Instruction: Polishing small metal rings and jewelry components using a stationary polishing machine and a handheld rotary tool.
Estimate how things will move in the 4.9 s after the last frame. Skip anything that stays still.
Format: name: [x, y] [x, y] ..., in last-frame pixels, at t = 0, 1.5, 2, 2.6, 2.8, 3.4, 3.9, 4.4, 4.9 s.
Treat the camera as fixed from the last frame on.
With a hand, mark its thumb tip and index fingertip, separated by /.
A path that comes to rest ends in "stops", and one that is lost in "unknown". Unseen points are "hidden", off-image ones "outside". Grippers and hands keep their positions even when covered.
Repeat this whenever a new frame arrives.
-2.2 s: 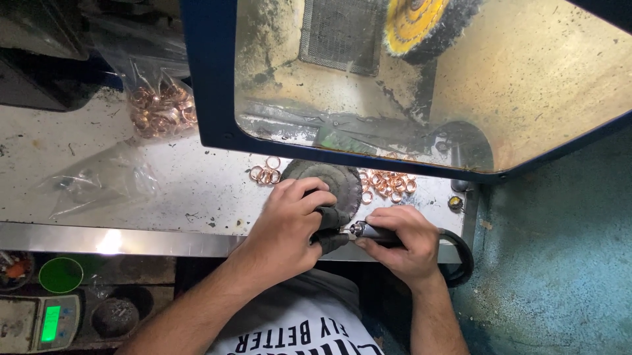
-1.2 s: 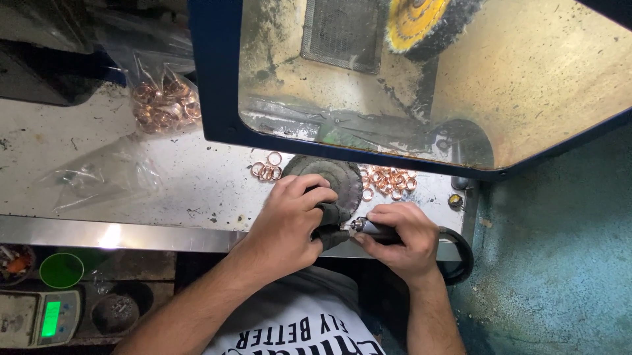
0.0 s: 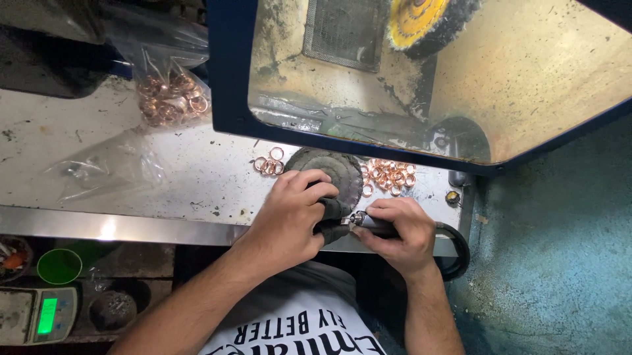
handheld rotary tool: [380, 224] [420, 222] [433, 208] [438, 186] [438, 186] [371, 209] [401, 214] [391, 209] [393, 213]
copper ring: [344, 222] [275, 165] hidden hidden hidden hidden hidden hidden hidden
left hand: [313, 226]/[320, 218] [237, 179]/[234, 173] [308, 260]/[303, 228] [317, 247]/[307, 215] [316, 245]/[308, 213] [308, 239]/[312, 231] [319, 221]/[323, 214] stops
right hand: [355, 221]/[369, 211] [395, 217]/[418, 207] [408, 202]/[438, 195] [415, 183]/[434, 170] [420, 185]/[435, 170] [341, 222]/[364, 183] [360, 217]/[393, 180] [345, 226]/[382, 178] [356, 222]/[389, 182]

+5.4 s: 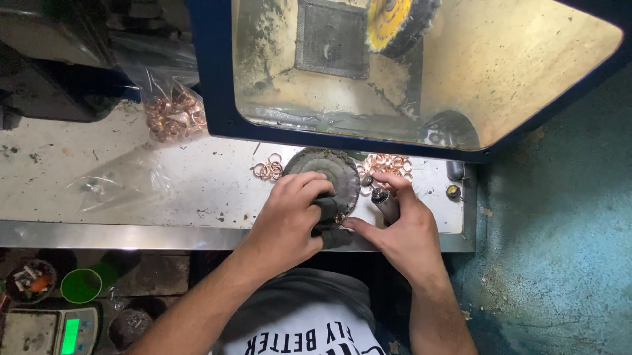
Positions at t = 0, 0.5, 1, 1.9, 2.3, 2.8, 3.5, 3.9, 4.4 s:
handheld rotary tool: [387, 206] [385, 203] [383, 202] [365, 126] [373, 127] [408, 205] [437, 259] [436, 253] [415, 221]
left hand: [311, 226]/[317, 218] [309, 226]/[320, 216] [313, 223]/[320, 216] [314, 228]/[319, 218] [323, 220]/[320, 212] [319, 222]/[323, 211] [339, 234]/[322, 218] stops
right hand: [343, 224]/[377, 174] [340, 221]/[375, 172] [339, 222]/[376, 172] [350, 143]/[354, 115] [362, 135]/[364, 109] [370, 215]/[399, 187] [429, 260]/[451, 239] [433, 253]/[449, 231] [409, 221]/[413, 191]

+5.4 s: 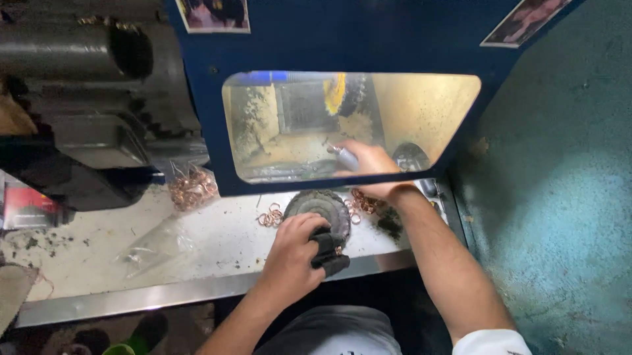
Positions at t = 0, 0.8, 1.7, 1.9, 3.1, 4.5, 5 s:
handheld rotary tool: [348, 159] [347, 161] [354, 155] [350, 162] [343, 169] [372, 225] [377, 223]
green polishing compound block: hidden hidden [325, 158] [325, 162] hidden hidden [315, 175]
left hand: [328, 261]/[324, 249] [341, 261]/[326, 247] [336, 259]/[324, 248] [335, 261]/[323, 248] [323, 262]/[318, 256] [320, 252]/[321, 246] [316, 255]/[319, 248]
right hand: [333, 178]/[332, 148] [341, 184]/[334, 151] [336, 167]/[352, 139] [333, 164]/[354, 137] [335, 192]/[326, 142] [348, 241]/[369, 210] [362, 228]/[377, 211]

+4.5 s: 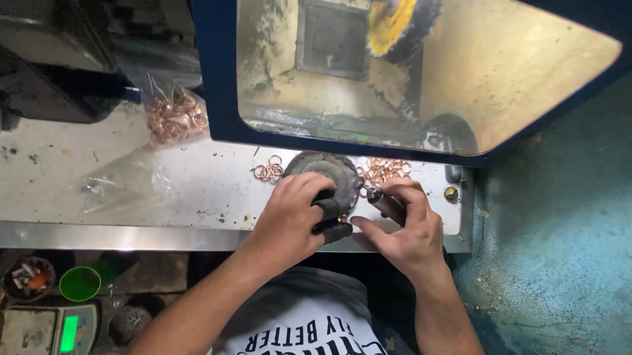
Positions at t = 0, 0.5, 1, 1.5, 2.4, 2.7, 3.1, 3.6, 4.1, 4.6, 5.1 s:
handheld rotary tool: [388, 206] [393, 204] [379, 222] [374, 222] stops
right hand: [355, 218]/[389, 189] [374, 205]/[397, 191] [355, 223]/[374, 210] [352, 223]/[367, 211] stops

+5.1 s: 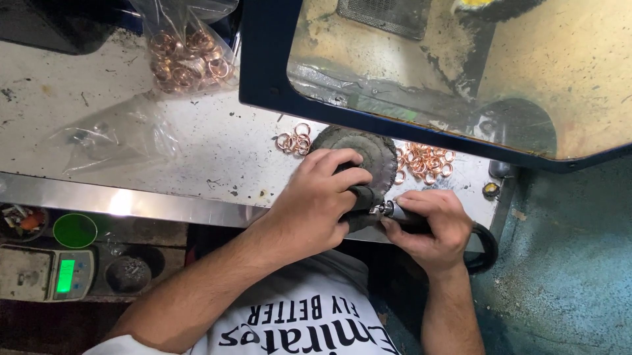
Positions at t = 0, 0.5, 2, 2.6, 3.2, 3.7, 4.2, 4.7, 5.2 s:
handheld rotary tool: [408, 214] [409, 216] [407, 215] [408, 214] [427, 215] [450, 211] [453, 215] stops
copper ring: [373, 210] [374, 210] [373, 210] [373, 209] [369, 209] [376, 206] [299, 145] hidden hidden
left hand: [339, 216]/[345, 206] [339, 215]/[346, 206] [340, 214]/[345, 206] [339, 215]/[344, 206] [341, 214]/[347, 203] [338, 210]/[345, 202] [262, 174]/[259, 164] [261, 181]/[238, 153] [232, 197]/[227, 176]
right hand: [382, 213]/[401, 201] [384, 215]/[401, 201] [380, 215]/[399, 201] [382, 214]/[400, 200] [406, 211]/[428, 208] [428, 204]/[455, 201] [433, 208]/[459, 199] stops

